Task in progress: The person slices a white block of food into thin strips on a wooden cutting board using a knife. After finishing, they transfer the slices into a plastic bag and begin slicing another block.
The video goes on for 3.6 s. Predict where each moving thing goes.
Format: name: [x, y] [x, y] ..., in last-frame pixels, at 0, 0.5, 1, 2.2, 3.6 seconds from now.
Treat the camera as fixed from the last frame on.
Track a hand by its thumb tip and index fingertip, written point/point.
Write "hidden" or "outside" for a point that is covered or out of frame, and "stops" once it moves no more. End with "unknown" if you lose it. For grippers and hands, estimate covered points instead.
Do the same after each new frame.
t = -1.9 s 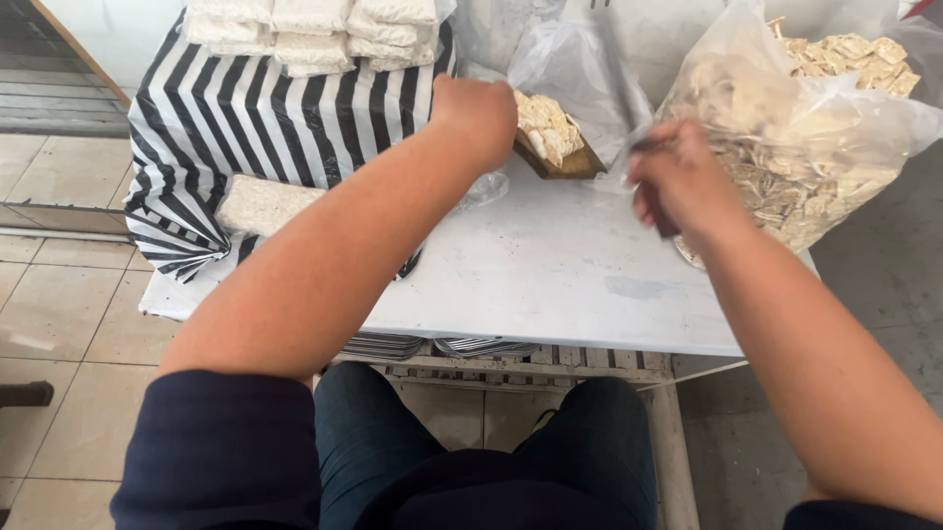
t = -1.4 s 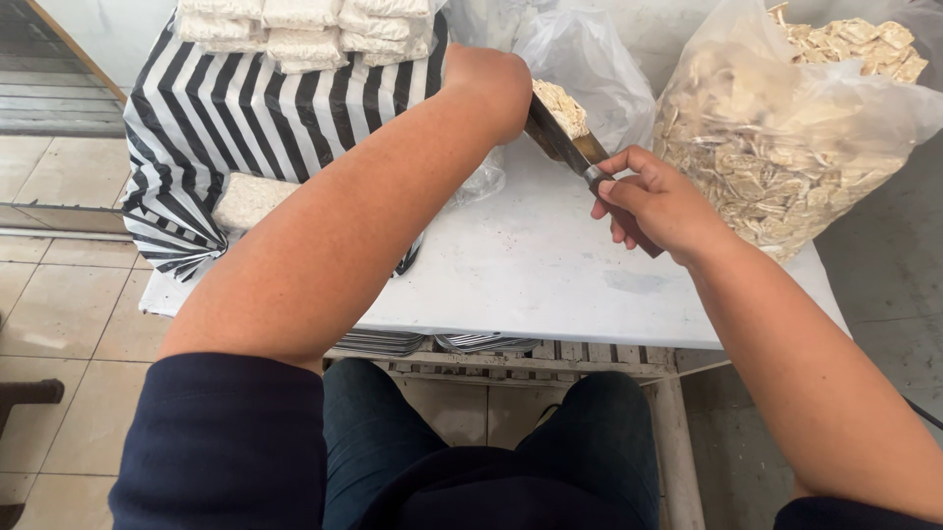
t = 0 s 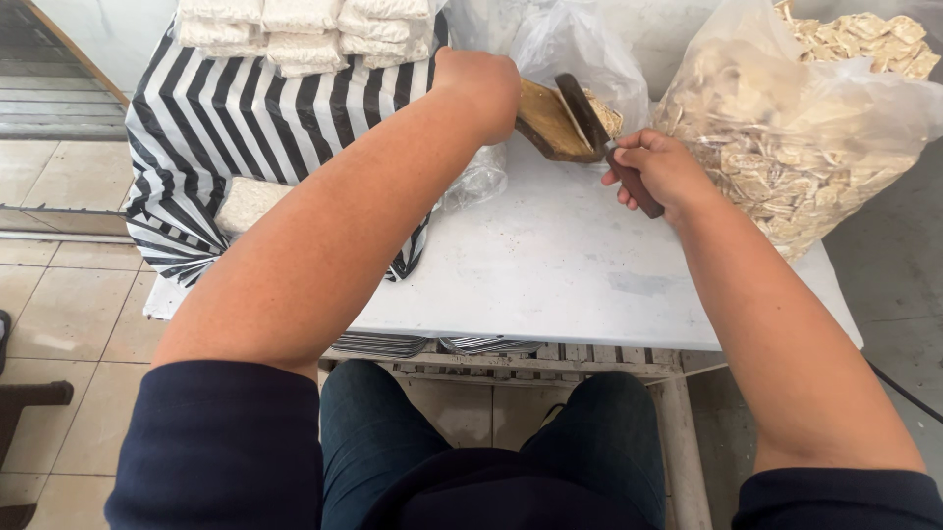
wooden cutting board: [548, 124] [527, 122] [503, 216] [532, 259] [532, 259]
knife with wooden handle: [604, 143] [613, 145] [616, 155] [575, 250] [575, 250]
left hand: [483, 119]/[487, 105] [465, 126]/[449, 98] [416, 234]/[395, 211] [514, 228]/[518, 216] [545, 94]/[571, 74]
right hand: [623, 152]/[617, 149] [627, 155]/[623, 153] [636, 172]/[631, 162] [630, 258]/[635, 235] [681, 280]/[683, 267]

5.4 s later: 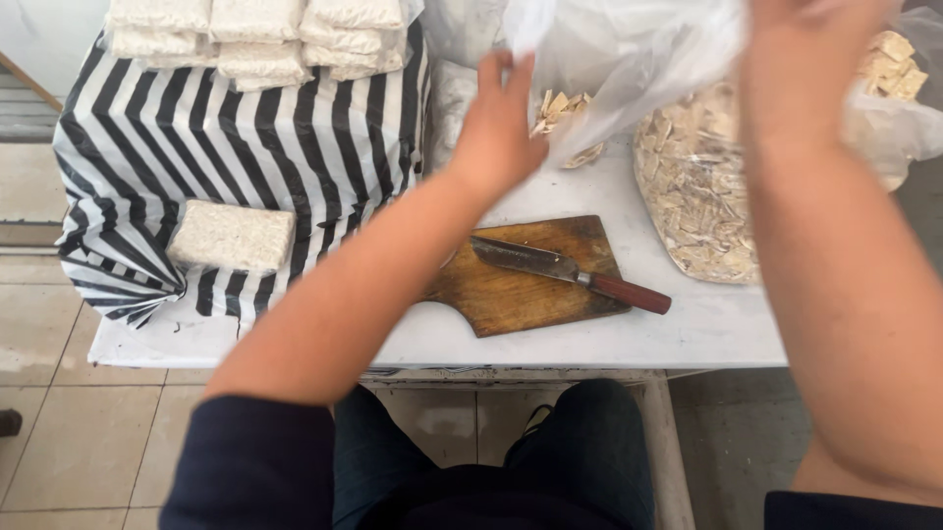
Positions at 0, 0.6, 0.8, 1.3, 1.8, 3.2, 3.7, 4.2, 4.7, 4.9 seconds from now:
small clear plastic bag: [611, 74] [593, 129] [562, 125] [552, 123] [550, 116] [567, 136] [564, 126] stops
small pile of tempeh slices: [564, 121] [554, 128] [560, 123] [563, 132] [567, 154] [560, 148] [578, 150] stops
left hand: [531, 139]/[526, 55] [523, 191]/[502, 114] [516, 193]/[490, 116] [516, 192]/[490, 113] [517, 191]/[486, 112] [525, 204]/[507, 122] [525, 202]/[503, 121] [523, 202]/[504, 121] [525, 203]/[506, 122] [530, 208]/[516, 124]
right hand: outside [567, 153]/[570, 122] [562, 149]/[573, 121] [566, 143]/[574, 126] [554, 130]/[578, 128] [574, 162]/[575, 145] [573, 115]/[577, 106] [579, 120]/[580, 113] [586, 126]/[606, 109] [593, 144]/[618, 121]

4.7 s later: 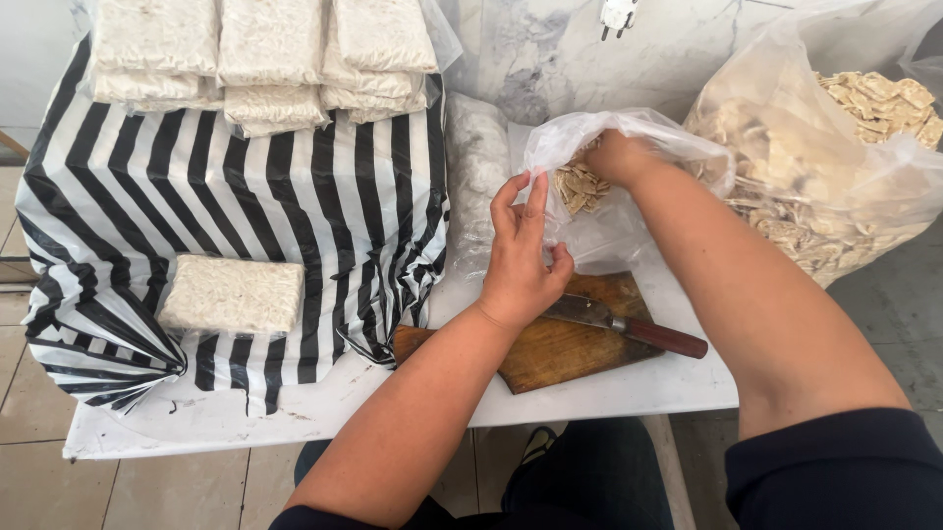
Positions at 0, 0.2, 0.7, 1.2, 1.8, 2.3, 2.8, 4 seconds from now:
small clear plastic bag: [611, 184] [610, 185] [612, 184] [618, 176] [599, 128] [588, 142] [593, 174] [604, 131]
small pile of tempeh slices: [581, 185] [582, 184] [582, 189] [597, 178] [575, 177] [574, 190] [584, 244] [592, 190]
left hand: [555, 248]/[541, 172] [559, 252]/[551, 174] [561, 254]/[555, 175] [579, 216]/[583, 179] [539, 70]/[534, 46] [495, 83]/[504, 81] [517, 85]/[487, 67] [523, 115]/[544, 101]
right hand: [584, 155]/[600, 137] [589, 172]/[610, 148] [584, 187]/[592, 166] [630, 186]/[655, 130] [675, 47]/[684, 20] [706, 71]/[687, 71] [638, 195]/[638, 166] [709, 70]/[686, 65]

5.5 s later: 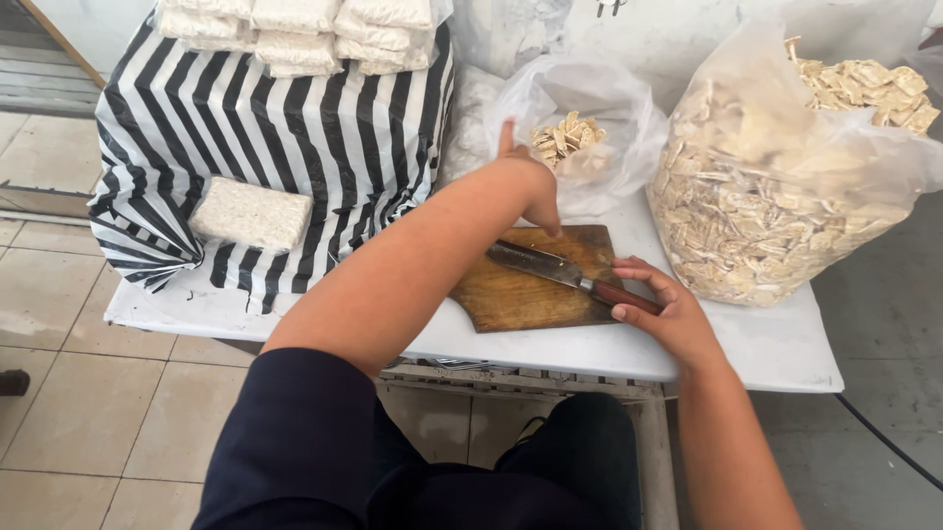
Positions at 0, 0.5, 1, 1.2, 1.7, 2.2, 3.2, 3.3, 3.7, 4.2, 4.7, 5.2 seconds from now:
knife with wooden handle: [575, 278] [575, 278] [575, 278] [575, 278] [575, 278] [580, 283] [565, 320] [567, 324] [565, 319] [563, 307] [565, 303] [569, 299]
white tempeh block: [252, 215] [252, 215] [252, 215] [252, 215] [254, 205] [357, 247] [523, 277] [521, 276] [519, 269] [523, 260] [525, 256] [528, 247]
left hand: [556, 223]/[540, 189] [539, 192]/[514, 136] [594, 186]/[607, 164] [465, 201]/[457, 173] [293, 217]/[196, 163] [353, 223]/[306, 197] [535, 330]/[522, 270] [539, 337]/[519, 270] [542, 326]/[519, 261] [541, 321]/[520, 258] [540, 320]/[517, 258] [538, 311]/[524, 259]
right hand: [614, 315]/[615, 276] [611, 317]/[616, 278] [610, 319]/[612, 285] [611, 314]/[613, 284] [611, 310]/[614, 277] [623, 319]/[628, 291] [621, 364]/[605, 321] [623, 366]/[606, 323] [616, 361]/[599, 322] stops

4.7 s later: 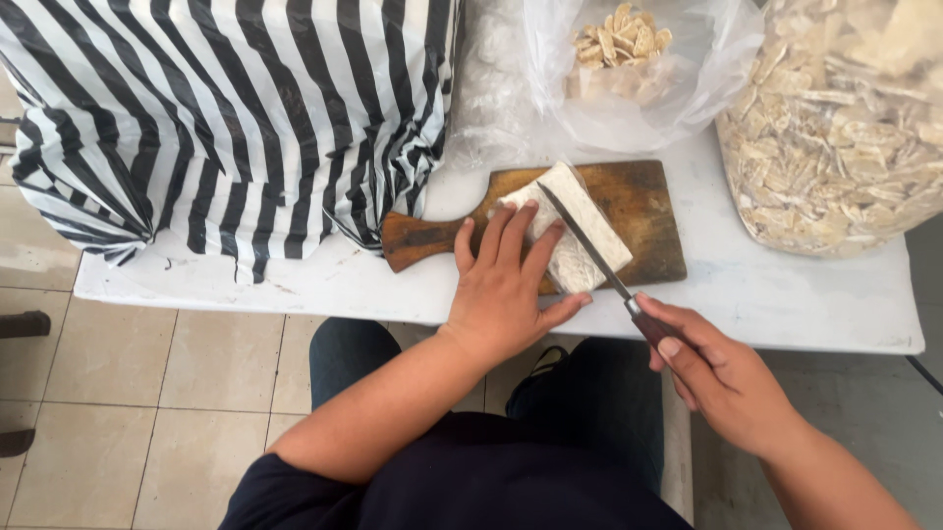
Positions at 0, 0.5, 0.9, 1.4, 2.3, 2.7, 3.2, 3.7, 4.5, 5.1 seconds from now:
knife with wooden handle: [620, 289] [623, 283] [621, 282] [628, 283] [624, 292] [619, 279] [586, 237] [595, 252] [597, 261] [601, 265]
white tempeh block: [569, 228] [571, 216] [569, 219] [567, 226] [564, 247] [563, 236] [562, 242] [562, 248] [558, 242] [567, 236]
right hand: [665, 347]/[643, 303] [667, 346]/[644, 299] [666, 343]/[643, 298] [674, 332]/[648, 287] [673, 338]/[650, 291] [662, 320]/[640, 279] [621, 265]/[597, 227] [632, 277]/[612, 239] [636, 293]/[610, 253] [637, 300]/[613, 260]

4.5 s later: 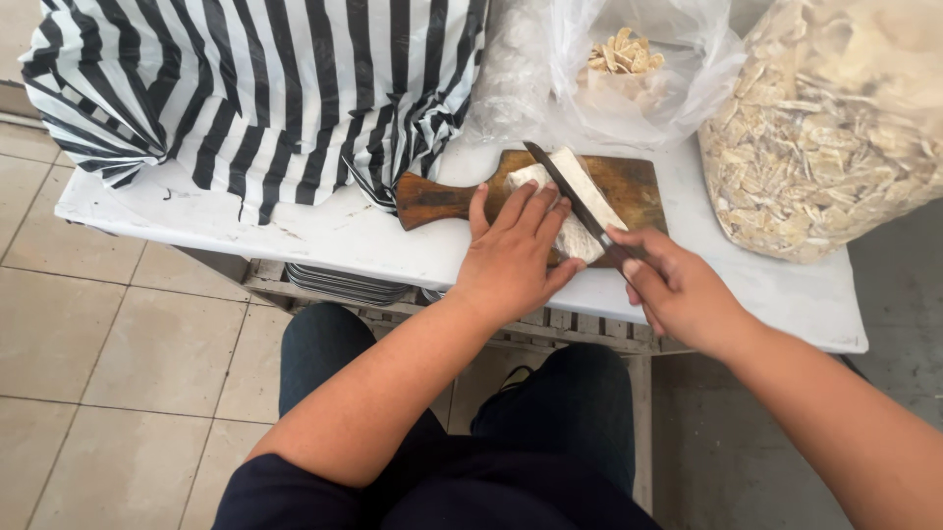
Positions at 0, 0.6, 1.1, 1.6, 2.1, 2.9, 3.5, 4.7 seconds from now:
knife with wooden handle: [598, 231] [597, 237] [601, 246] [606, 256] [604, 258] [701, 347] [691, 148] [748, 168]
white tempeh block: [569, 205] [571, 201] [568, 200] [567, 201] [564, 200] [576, 202] [595, 202] [621, 224]
left hand: [578, 264]/[562, 202] [576, 262]/[559, 201] [572, 261]/[556, 201] [570, 260]/[556, 202] [569, 257]/[553, 198] [584, 241]/[549, 183] [586, 196]/[564, 135] [628, 194]/[624, 178]
right hand: [629, 269]/[605, 236] [628, 278]/[606, 244] [631, 292]/[612, 255] [634, 298]/[614, 261] [634, 303]/[613, 266] [751, 388]/[721, 347] [634, 224]/[643, 219] [646, 231]/[674, 233]

